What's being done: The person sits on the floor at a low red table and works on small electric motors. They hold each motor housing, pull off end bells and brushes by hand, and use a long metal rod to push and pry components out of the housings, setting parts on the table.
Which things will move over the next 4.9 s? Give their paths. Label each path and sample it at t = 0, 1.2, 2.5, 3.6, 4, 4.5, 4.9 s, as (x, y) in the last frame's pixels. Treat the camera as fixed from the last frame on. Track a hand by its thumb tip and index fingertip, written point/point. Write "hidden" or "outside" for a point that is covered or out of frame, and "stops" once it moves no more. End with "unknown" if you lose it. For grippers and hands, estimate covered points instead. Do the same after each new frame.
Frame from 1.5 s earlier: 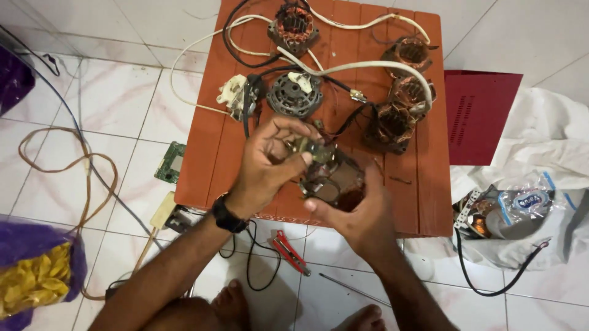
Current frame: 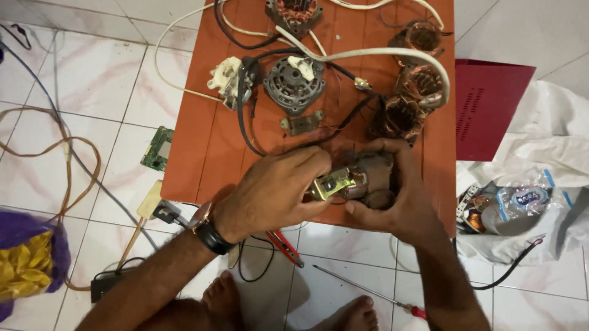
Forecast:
left hand: (329, 199)/(325, 171) (329, 200)/(311, 185) (341, 200)/(303, 188) (347, 201)/(331, 187) (340, 197)/(325, 174) (338, 185)/(321, 171) (338, 202)/(325, 189)
right hand: (341, 212)/(369, 147) (349, 205)/(373, 143) (338, 216)/(370, 149) (353, 207)/(359, 150) (348, 209)/(359, 153) (347, 212)/(360, 152) (345, 215)/(365, 162)

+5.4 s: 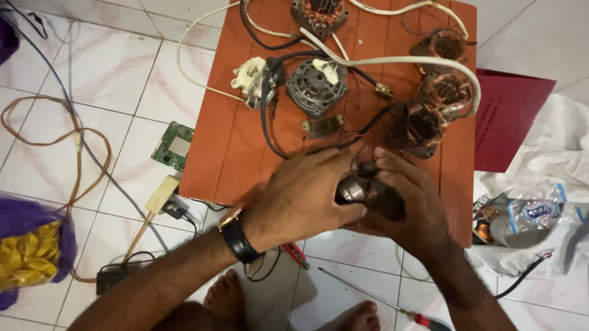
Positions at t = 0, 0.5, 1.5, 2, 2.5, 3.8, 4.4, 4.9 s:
small electric motor with rotor and metal bracket: (366, 191) (367, 189) (368, 177) (366, 178) (371, 181) (362, 172) (361, 177) (364, 180)
left hand: (356, 209)/(354, 155) (364, 205)/(356, 175) (356, 203)/(367, 170) (353, 201)/(354, 165) (345, 205)/(348, 183) (345, 194)/(331, 160) (345, 209)/(358, 156) (350, 203)/(357, 152)
right hand: (358, 214)/(383, 176) (358, 216)/(393, 191) (399, 215)/(428, 156) (401, 165)/(385, 140) (402, 165)/(391, 148) (373, 187)/(399, 155) (376, 193)/(395, 158) (373, 289)/(373, 277)

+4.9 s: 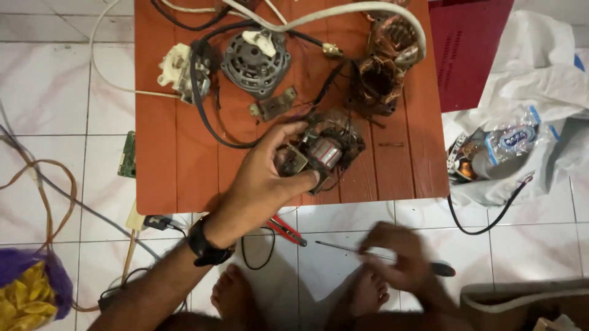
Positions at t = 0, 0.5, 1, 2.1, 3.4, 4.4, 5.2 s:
small electric motor with rotor and metal bracket: (322, 153) (321, 153) (332, 157) (337, 158) (336, 172) (341, 179) (339, 177)
long screwdriver with red and black handle: (383, 257) (387, 260) (494, 217) (545, 221) (526, 182) (523, 172) (517, 139)
left hand: (311, 180)/(310, 124) (313, 175)/(304, 126) (326, 184)/(313, 125) (337, 186)/(323, 129) (338, 147)/(346, 139) (344, 152)/(352, 137) (342, 143)/(357, 133)
right hand: (361, 256)/(360, 244) (361, 254)/(361, 253) (473, 216)/(468, 193) (459, 204)/(444, 180) (443, 180)/(426, 165) (434, 173)/(421, 163) (422, 153)/(418, 146)

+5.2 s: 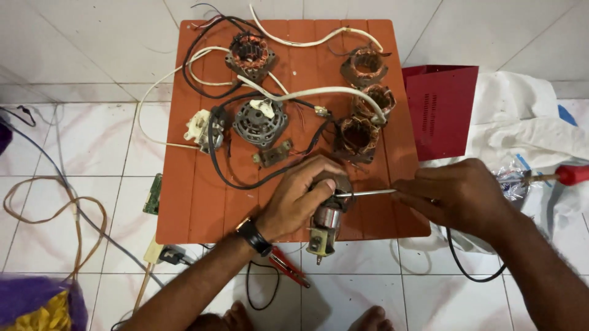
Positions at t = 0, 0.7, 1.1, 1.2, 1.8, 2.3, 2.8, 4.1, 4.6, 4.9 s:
small electric motor with rotor and metal bracket: (327, 213) (324, 211) (326, 216) (327, 216) (320, 219) (313, 212) (322, 208) (312, 189) (306, 183) (305, 188)
long screwdriver with red and black handle: (483, 183) (466, 177) (453, 171) (443, 170) (473, 210) (482, 251) (486, 257) (433, 237) (417, 230) (407, 222)
left hand: (328, 185)/(341, 176) (329, 183)/(340, 175) (331, 183)/(342, 178) (331, 185)/(341, 179) (324, 185)/(334, 180) (323, 184)/(333, 176) (318, 177)/(329, 173) (316, 157)/(314, 145) (320, 211)/(288, 139) (308, 220)/(298, 141)
right hand: (404, 195)/(400, 189) (390, 190)/(388, 186) (386, 189)/(392, 186) (383, 188)/(389, 187) (388, 200)/(398, 196) (385, 210)/(395, 212) (379, 208)/(397, 220) (370, 193)/(370, 193) (357, 192)/(362, 192) (358, 196)/(361, 194)

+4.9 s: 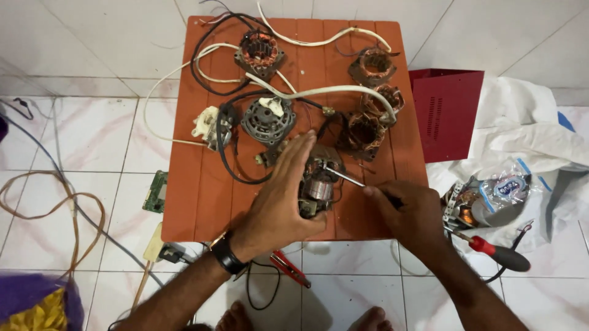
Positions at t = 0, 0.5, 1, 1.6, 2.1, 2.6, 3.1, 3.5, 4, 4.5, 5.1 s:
small electric motor with rotor and metal bracket: (318, 184) (314, 175) (313, 172) (326, 185) (316, 170) (309, 163) (309, 169) (306, 166) (292, 173) (288, 129) (281, 70)
long screwdriver with red and black handle: (425, 216) (453, 263) (494, 269) (487, 217) (496, 218) (419, 307) outside stops
left hand: (321, 216)/(313, 138) (312, 203)/(307, 128) (315, 198)/(301, 125) (315, 209)/(327, 138) (300, 197)/(307, 142) (288, 185)/(288, 154) (283, 185)/(293, 153) (284, 180)/(296, 145) (307, 194)/(300, 159) (300, 118)/(305, 90) (299, 45)/(295, 17)
right hand: (368, 193)/(371, 191) (380, 202)/(384, 198) (390, 194)/(405, 195) (375, 170)/(379, 168) (401, 193)/(415, 199) (416, 287)/(409, 294) (396, 284)/(394, 284) (343, 181)/(337, 166) (303, 174)/(321, 171) (311, 179)/(306, 108) (310, 110)/(317, 100)

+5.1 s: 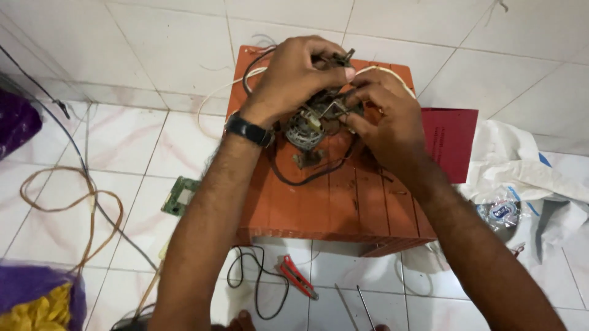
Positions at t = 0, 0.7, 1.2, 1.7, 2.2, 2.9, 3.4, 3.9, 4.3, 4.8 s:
small electric motor with rotor and metal bracket: (331, 90) (323, 89) (340, 135) (340, 138) (338, 141) (336, 138) (339, 138) (336, 139) stops
left hand: (348, 75)/(344, 59) (333, 69)/(329, 41) (358, 125)/(364, 96) (362, 126)/(357, 103) (354, 128)/(352, 103) stops
right hand: (346, 119)/(354, 111) (346, 126)/(358, 100) (335, 140)/(345, 111) (337, 128)/(354, 129) (336, 137)/(345, 127) (334, 133)/(337, 114) (336, 130)/(345, 117) (340, 134)/(346, 115) (342, 132)/(350, 117) (340, 138)/(343, 114)

